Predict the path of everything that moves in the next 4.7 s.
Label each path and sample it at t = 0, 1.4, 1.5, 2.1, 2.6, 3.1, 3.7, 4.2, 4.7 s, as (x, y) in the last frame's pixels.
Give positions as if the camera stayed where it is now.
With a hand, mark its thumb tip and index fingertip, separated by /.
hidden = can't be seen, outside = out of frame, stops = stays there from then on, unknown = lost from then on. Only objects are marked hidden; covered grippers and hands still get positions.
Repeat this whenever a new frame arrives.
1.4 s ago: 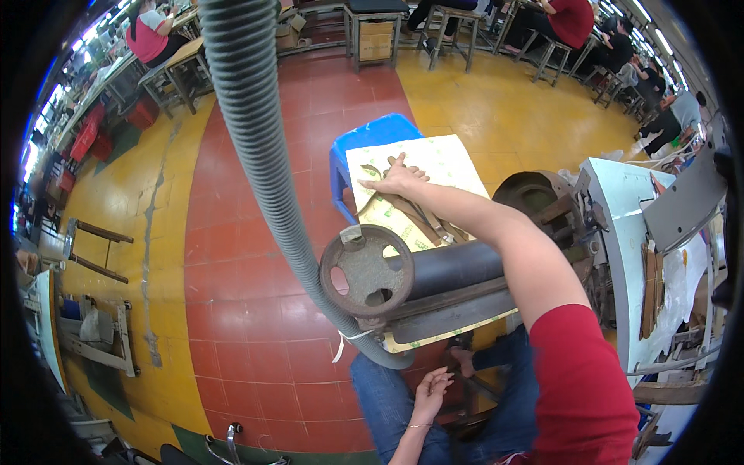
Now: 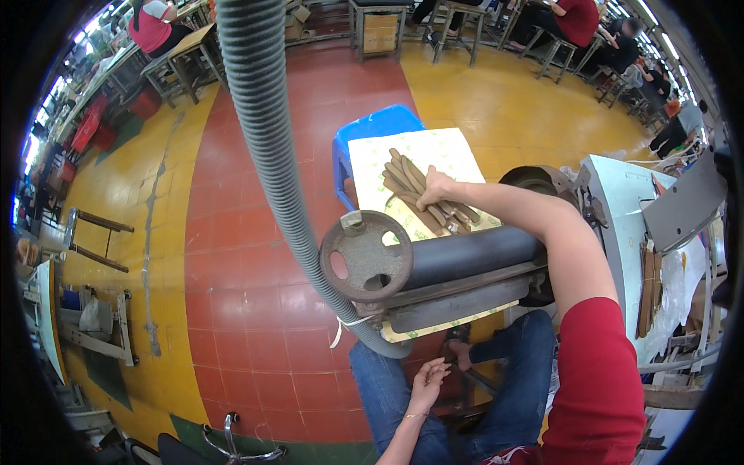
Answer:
bunch of brown leather strips: (425, 195) (431, 142) (447, 129) (487, 442) (476, 437) (472, 434) (501, 444) (483, 444) (478, 442)
left hand: (442, 367)/(444, 359) (445, 369)/(447, 362) (452, 372)/(452, 361) (475, 447)/(456, 422) (458, 442)/(436, 418) (430, 423)/(409, 405) (461, 438)/(449, 421) (455, 439)/(464, 419) (419, 448)/(436, 439)
right hand: (417, 211)/(435, 173) (422, 155)/(426, 154) (432, 143)/(432, 137) (502, 455)/(491, 429) (490, 458)/(494, 415) (501, 427)/(501, 408) (526, 420)/(524, 414) (503, 448)/(493, 441) (488, 463)/(491, 446)

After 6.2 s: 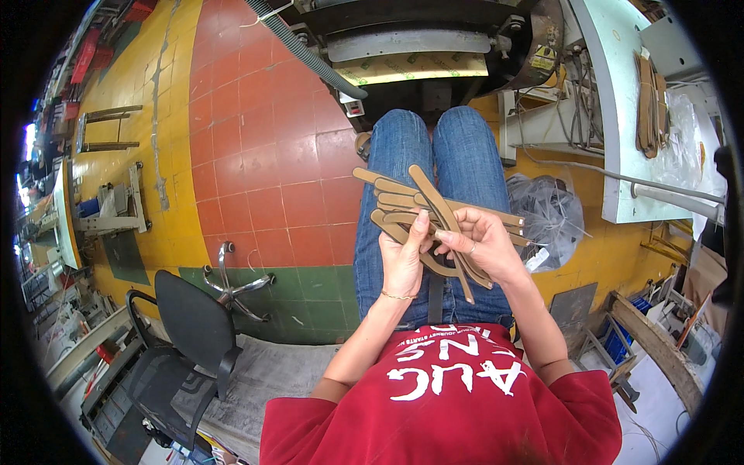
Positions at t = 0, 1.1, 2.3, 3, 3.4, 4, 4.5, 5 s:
bunch of brown leather strips: (430, 223) (426, 227) (353, 266) (411, 242) (398, 238) (380, 247) (357, 257) (383, 246)
left hand: (421, 214)/(424, 216) (384, 221)/(410, 230) (342, 238)/(355, 244) (399, 222)/(418, 217) (374, 214)/(393, 220) (367, 227)/(384, 229) (348, 233)/(355, 240) (373, 230)/(391, 229)
right hand: (445, 237)/(440, 222) (420, 267)/(426, 228) (439, 246)/(446, 228) (432, 251)/(419, 252) (432, 235)/(433, 219) (418, 259)/(414, 245) (462, 238)/(472, 218) (479, 230)/(488, 221)

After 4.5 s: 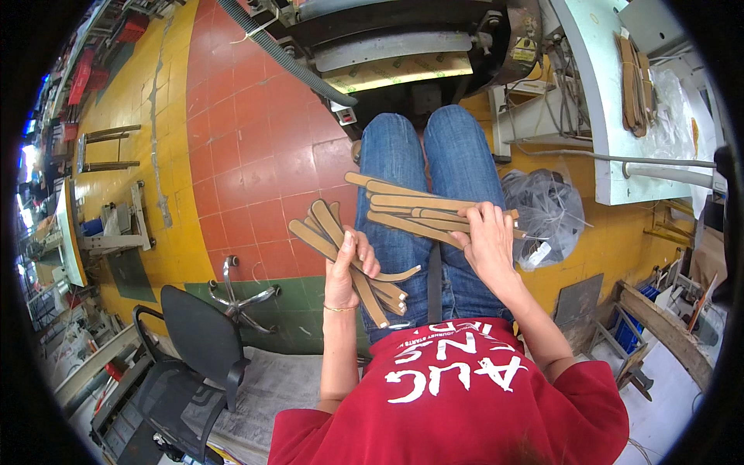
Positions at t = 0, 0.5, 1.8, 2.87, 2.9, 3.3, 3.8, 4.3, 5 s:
bunch of brown leather strips: (355, 258) (379, 245) (403, 235) (420, 229) (421, 229) (425, 240) (422, 237) (424, 234) (429, 230)
left hand: (343, 234)/(352, 241) (368, 230)/(385, 229) (403, 227)/(409, 215) (461, 251)/(446, 214) (461, 252)/(447, 215) (454, 249)/(446, 226) (449, 245)/(439, 225) (451, 240)/(441, 218) (453, 238)/(445, 216)
right hand: (458, 234)/(466, 213) (473, 224)/(481, 215) (431, 263)/(440, 255) (415, 246)/(425, 187) (415, 244)/(424, 187) (445, 239)/(440, 188) (456, 233)/(453, 183) (463, 225)/(464, 184) (458, 242)/(458, 199)

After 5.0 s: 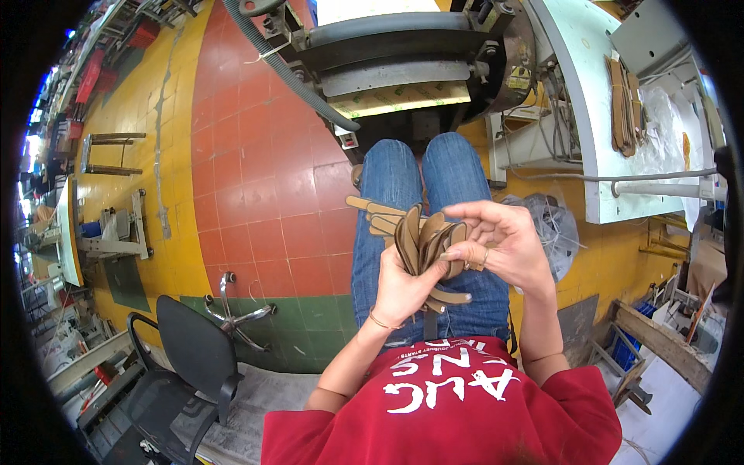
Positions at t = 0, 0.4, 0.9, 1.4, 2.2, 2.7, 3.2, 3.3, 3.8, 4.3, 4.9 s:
bunch of brown leather strips: (425, 250) (404, 266) (413, 266) (356, 268) (369, 265) (375, 259) (395, 251) (397, 254) (395, 257) (399, 255) (367, 262)
left hand: (448, 257)/(441, 237) (419, 270)/(411, 249) (429, 268)/(430, 245) (328, 243)/(353, 233) (363, 256)/(381, 239) (362, 245)/(384, 225) (355, 238)/(387, 226) (362, 237)/(389, 227) (365, 239)/(389, 237) (377, 236)/(396, 232) (331, 229)/(347, 233)
right hand: (453, 260)/(453, 221) (507, 334)/(500, 307) (411, 248)/(410, 219) (407, 279)/(415, 258) (409, 284)/(407, 273) (417, 267)/(429, 248) (413, 267)/(402, 248) (409, 275)/(399, 264) (422, 259)/(406, 260) (406, 268)/(402, 276) (412, 314)/(432, 301)

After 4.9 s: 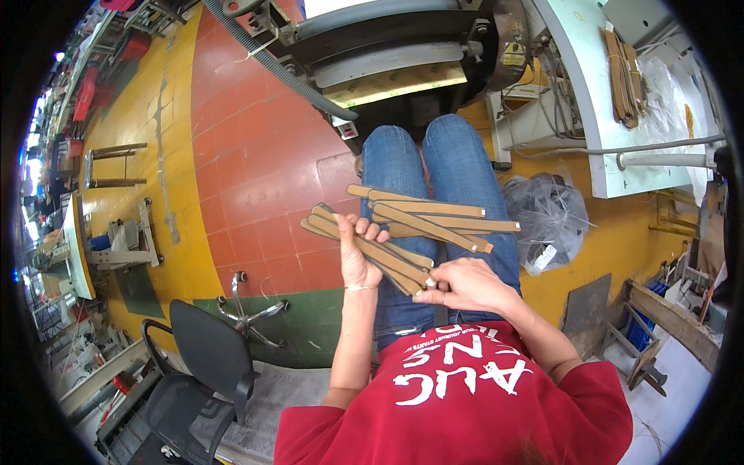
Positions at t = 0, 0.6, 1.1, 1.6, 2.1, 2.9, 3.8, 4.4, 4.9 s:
bunch of brown leather strips: (372, 250) (371, 261) (371, 257) (375, 254) (373, 249) (356, 259) (386, 240) (383, 247) (366, 262)
left hand: (333, 219)/(350, 222) (336, 231)/(357, 227) (342, 228)/(362, 223) (347, 223)/(366, 220) (340, 220)/(360, 216) (322, 233)/(341, 227) (366, 227)/(378, 209) (353, 223)/(363, 215) (323, 238)/(349, 223)
right hand: (420, 301)/(440, 286) (431, 244)/(428, 199) (443, 221)/(441, 201) (443, 224)/(445, 214) (471, 234)/(476, 216) (435, 223)/(431, 198) (423, 266)/(412, 253) (430, 276)/(418, 261) (443, 247)/(430, 218)

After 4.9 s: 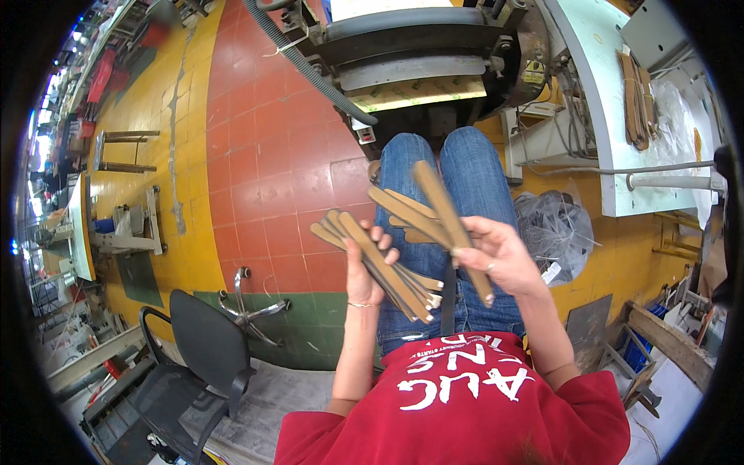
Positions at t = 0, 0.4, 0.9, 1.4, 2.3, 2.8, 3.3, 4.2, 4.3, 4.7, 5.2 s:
bunch of brown leather strips: (381, 265) (389, 268) (392, 273) (399, 264) (391, 268) (387, 269) (385, 270) (390, 263) (391, 262) (395, 256) (402, 241)
left hand: (339, 238)/(365, 226) (371, 252)/(385, 242) (360, 251)/(380, 240) (377, 240)/(393, 229) (380, 247)/(389, 236) (374, 245)/(385, 236) (371, 246)/(382, 237) (391, 234)/(387, 231) (391, 233)/(387, 229) (394, 228)/(393, 224) (409, 226)/(417, 208)
right hand: (458, 255)/(447, 225) (413, 273)/(416, 261) (436, 262)/(443, 239) (438, 259)/(436, 242) (435, 248)/(439, 233) (451, 246)/(452, 232) (446, 238)/(452, 235) (431, 232)/(438, 218) (432, 230)/(435, 219) (444, 210)/(446, 214) (449, 217)/(439, 218)

